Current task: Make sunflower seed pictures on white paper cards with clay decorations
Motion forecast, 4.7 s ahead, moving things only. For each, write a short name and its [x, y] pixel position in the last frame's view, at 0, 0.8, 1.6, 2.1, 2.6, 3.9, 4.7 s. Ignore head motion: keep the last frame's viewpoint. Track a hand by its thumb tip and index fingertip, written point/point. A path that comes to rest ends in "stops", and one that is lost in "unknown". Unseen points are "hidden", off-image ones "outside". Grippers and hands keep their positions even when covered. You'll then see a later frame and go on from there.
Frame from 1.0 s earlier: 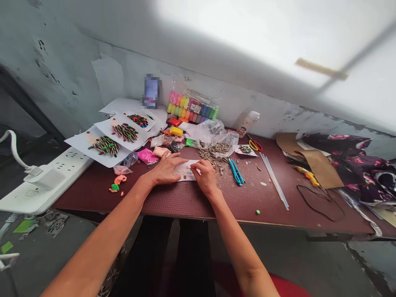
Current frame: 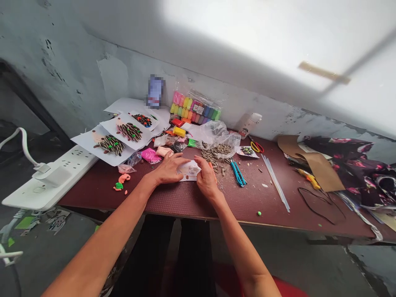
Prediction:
right hand: [200, 173]/[191, 159] [194, 169]/[190, 168] [192, 177]/[189, 172] [190, 178]/[185, 176] [190, 177]/[186, 174] [192, 178]/[190, 176] [194, 173]/[191, 170]

